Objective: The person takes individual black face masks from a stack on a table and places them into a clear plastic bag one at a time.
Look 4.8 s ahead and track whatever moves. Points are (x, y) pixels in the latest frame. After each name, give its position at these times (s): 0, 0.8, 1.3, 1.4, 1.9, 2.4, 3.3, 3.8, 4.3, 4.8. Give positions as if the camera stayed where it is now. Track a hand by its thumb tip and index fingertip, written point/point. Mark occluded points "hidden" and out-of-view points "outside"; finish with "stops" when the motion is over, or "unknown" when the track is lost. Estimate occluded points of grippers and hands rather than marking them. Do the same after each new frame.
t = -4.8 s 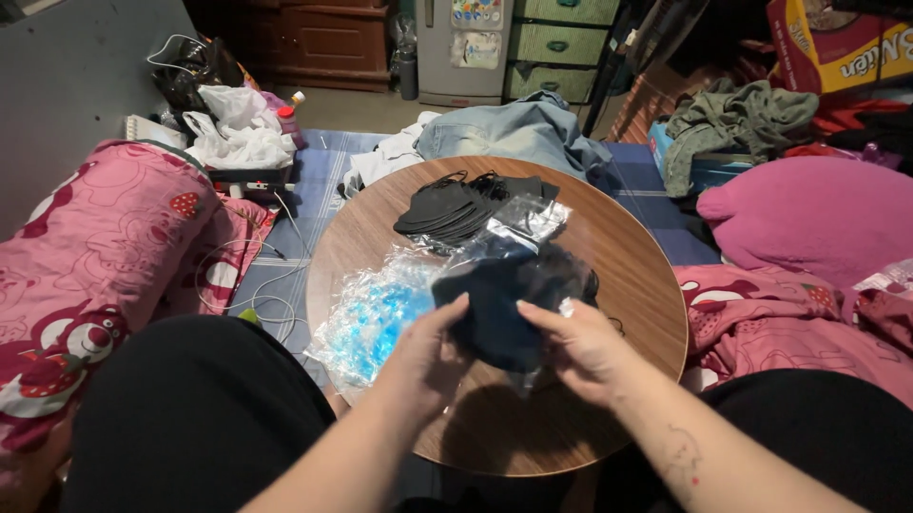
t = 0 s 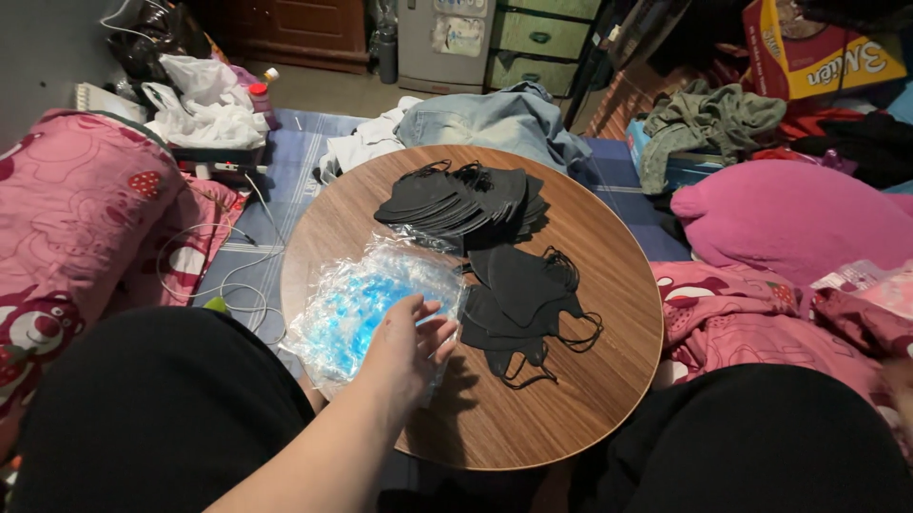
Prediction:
black face mask: (531, 286) (531, 286) (531, 286) (529, 286) (527, 299) (498, 348) (464, 328) (460, 330) hidden hidden
black face mask: hidden hidden hidden hidden hidden hidden (534, 290) (550, 267) (503, 341) (500, 362)
left hand: (418, 297)/(436, 306) (431, 312)/(444, 324) (436, 314)/(448, 330) (437, 318)/(447, 331) (439, 314)/(454, 333) (495, 320)/(495, 328) (455, 311)/(457, 317) (447, 316)/(428, 322) (491, 344)/(489, 332) (501, 330)/(505, 338)
right hand: (864, 343)/(853, 351) (526, 362)/(512, 329) (529, 355)/(516, 321) (534, 348)/(524, 315) (547, 295)/(556, 267) (510, 312)/(513, 294) (514, 350)/(505, 319) (559, 281)/(565, 267) (512, 305)/(515, 283) (496, 324)/(492, 297)

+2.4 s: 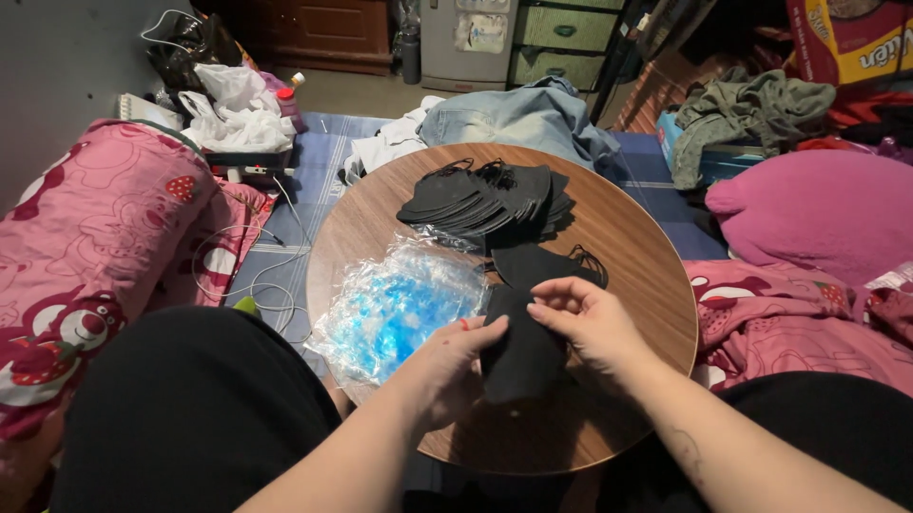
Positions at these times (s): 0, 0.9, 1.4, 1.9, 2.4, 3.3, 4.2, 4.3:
black face mask: (519, 349) (484, 328) (480, 330) hidden hidden hidden hidden hidden
black face mask: hidden (558, 290) (574, 266) (524, 342) (521, 363) (509, 349) (501, 350) (500, 351)
black face mask: hidden hidden hidden hidden (546, 276) (546, 276) (554, 290) (553, 293)
left hand: (516, 320)/(515, 328) (475, 311)/(477, 317) (467, 316)/(448, 322) (511, 345)/(509, 333) (522, 331)/(526, 339) (500, 321)/(504, 332) (488, 324)/(495, 333) (487, 324)/(493, 334)
right hand: (531, 312)/(535, 294) (536, 351)/(527, 319) (583, 280)/(590, 266) (534, 305)/(537, 283) (517, 325)/(513, 297) (547, 304)/(547, 303) (557, 346)/(549, 327) (563, 344)/(565, 330)

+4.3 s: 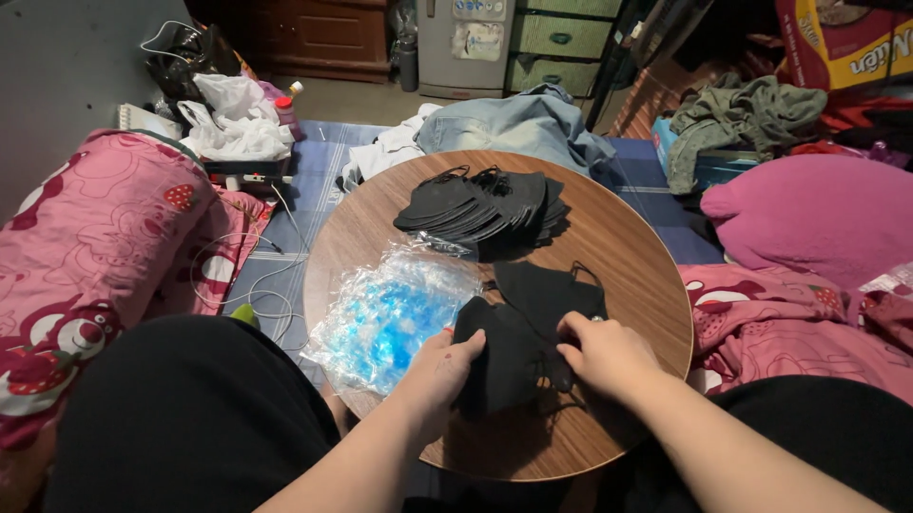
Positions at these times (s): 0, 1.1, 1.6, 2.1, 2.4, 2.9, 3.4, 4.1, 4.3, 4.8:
black face mask: (551, 298) (574, 270) (523, 360) (521, 368) (517, 364) (501, 355) (495, 352) hidden hidden hidden
black face mask: hidden hidden hidden hidden hidden (571, 314) (584, 274) (520, 341) (514, 355) (510, 360)
left hand: (484, 329)/(491, 339) (483, 332)/(486, 342) (484, 304)/(519, 330) (520, 334)/(518, 346) (509, 333)/(510, 346) (487, 328)/(489, 338) (480, 325)/(477, 334) (508, 330)/(504, 339) (475, 310)/(507, 325) (500, 318)/(502, 336)
right hand: (561, 349)/(563, 334) (612, 250)/(609, 250) (517, 307)/(520, 308) (511, 315)/(521, 322) (523, 308)/(532, 313) (554, 341)/(567, 311) (606, 268)/(599, 265) (522, 319)/(521, 299) (508, 331)/(513, 311) (506, 335)/(515, 317)

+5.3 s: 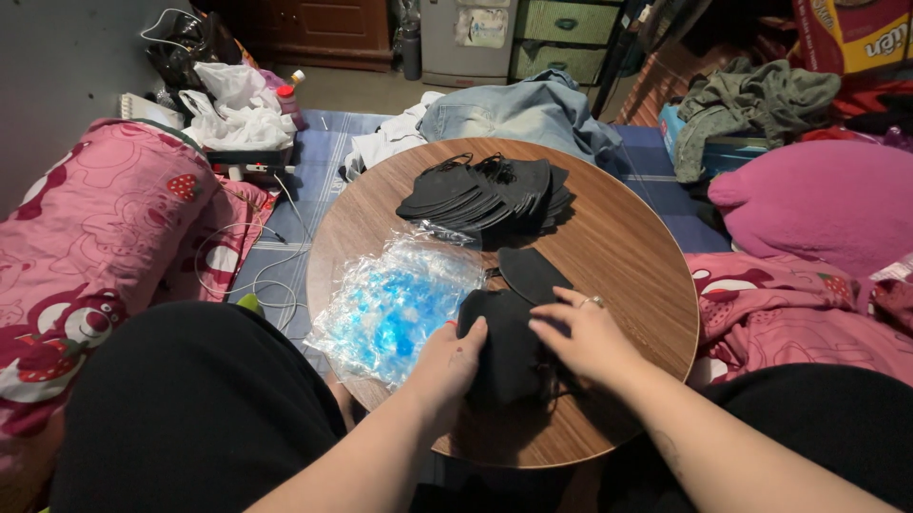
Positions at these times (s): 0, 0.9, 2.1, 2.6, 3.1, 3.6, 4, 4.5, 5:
black face mask: (534, 275) (559, 242) (519, 329) (511, 341) (513, 351) (504, 346) (481, 329) (461, 327) (459, 328)
left hand: (482, 316)/(491, 331) (469, 310)/(471, 327) (510, 302)/(519, 316) (514, 310)/(514, 317) (484, 290)/(514, 313) (487, 298)/(503, 320) (459, 282)/(456, 315) (424, 290)/(423, 317) (422, 289)/(417, 316)
right hand: (534, 325)/(530, 314) (586, 272)/(580, 260) (515, 314)/(529, 280) (503, 306)/(511, 309) (500, 310)/(519, 319) (504, 311)/(513, 300) (536, 294)/(544, 308) (545, 340)/(544, 323) (544, 341)/(543, 304)

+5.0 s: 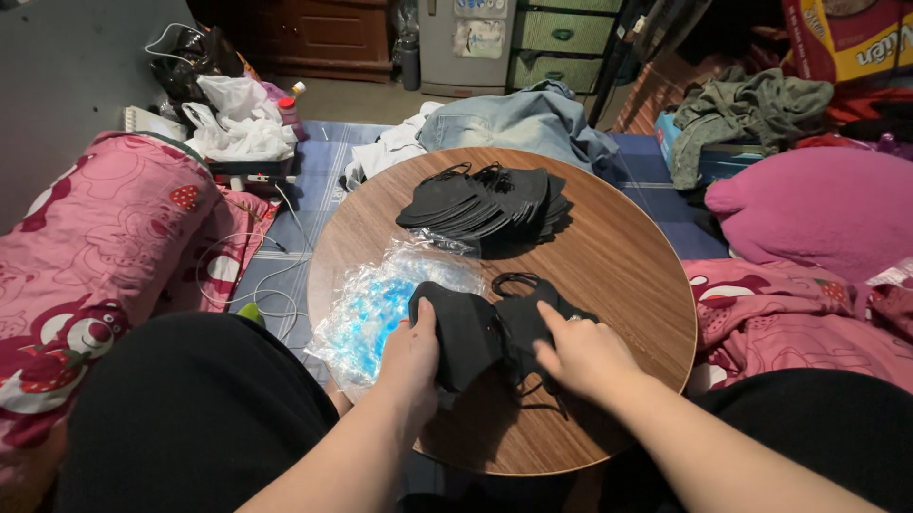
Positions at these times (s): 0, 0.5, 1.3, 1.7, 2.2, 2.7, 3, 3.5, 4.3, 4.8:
black face mask: (541, 321) (540, 320) (515, 332) (531, 323) (522, 350) (519, 356) (517, 355) (484, 325) (459, 326) (461, 326)
black face mask: hidden hidden hidden hidden hidden hidden hidden (566, 328) (560, 318) (583, 261)
left hand: (422, 297)/(418, 324) (419, 298)/(407, 324) (483, 297)/(502, 315) (479, 297)/(494, 315) (479, 289)/(520, 323) (512, 313)/(512, 325) (512, 313)/(513, 323) (458, 283)/(457, 307) (435, 291)/(432, 313) (436, 293)/(430, 314)
right hand: (544, 348)/(543, 311) (559, 334)/(551, 305) (514, 317)/(523, 270) (536, 290)/(539, 290) (513, 315)/(523, 316) (512, 319)/(529, 319) (512, 314)/(525, 304) (554, 299)/(558, 299) (573, 339)/(596, 329) (578, 273)/(583, 253)

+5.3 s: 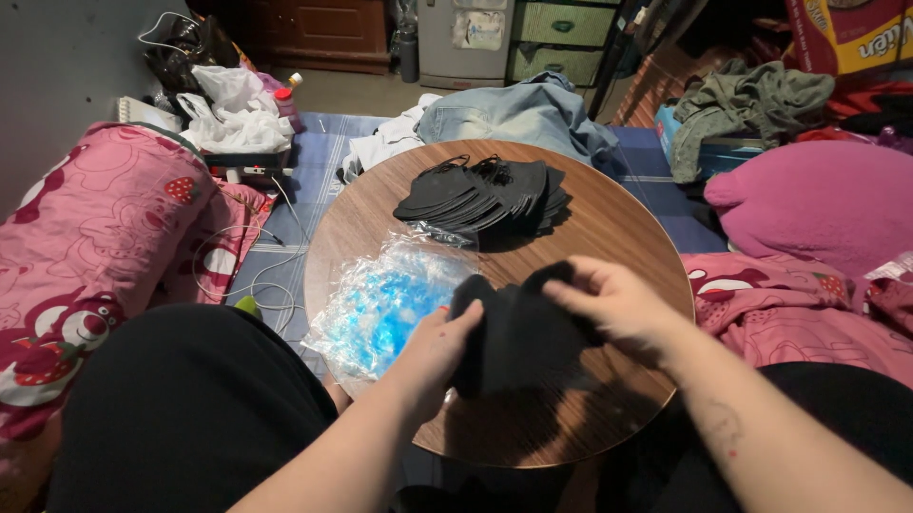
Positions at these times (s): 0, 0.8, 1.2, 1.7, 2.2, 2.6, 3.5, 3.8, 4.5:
black face mask: (534, 328) (518, 352) (520, 343) (458, 296) (448, 303) (448, 306) (448, 310) (450, 311) hidden
black face mask: (534, 322) (534, 322) (534, 322) (534, 322) (534, 322) (531, 326) (544, 332) (547, 328) (515, 333)
left hand: (491, 293)/(482, 316) (513, 299)/(522, 319) (507, 303)/(512, 318) (434, 260)/(440, 277) (426, 266)/(426, 286) (426, 269)/(424, 290) (430, 272)/(424, 291) (429, 274)/(425, 294) (507, 300)/(500, 313)
right hand: (538, 282)/(538, 280) (511, 314)/(518, 299) (514, 296)/(517, 301) (538, 327)/(547, 298) (542, 370)/(537, 311) (561, 359)/(541, 316) (564, 373)/(552, 336) (572, 359)/(556, 337) (516, 301)/(522, 286)

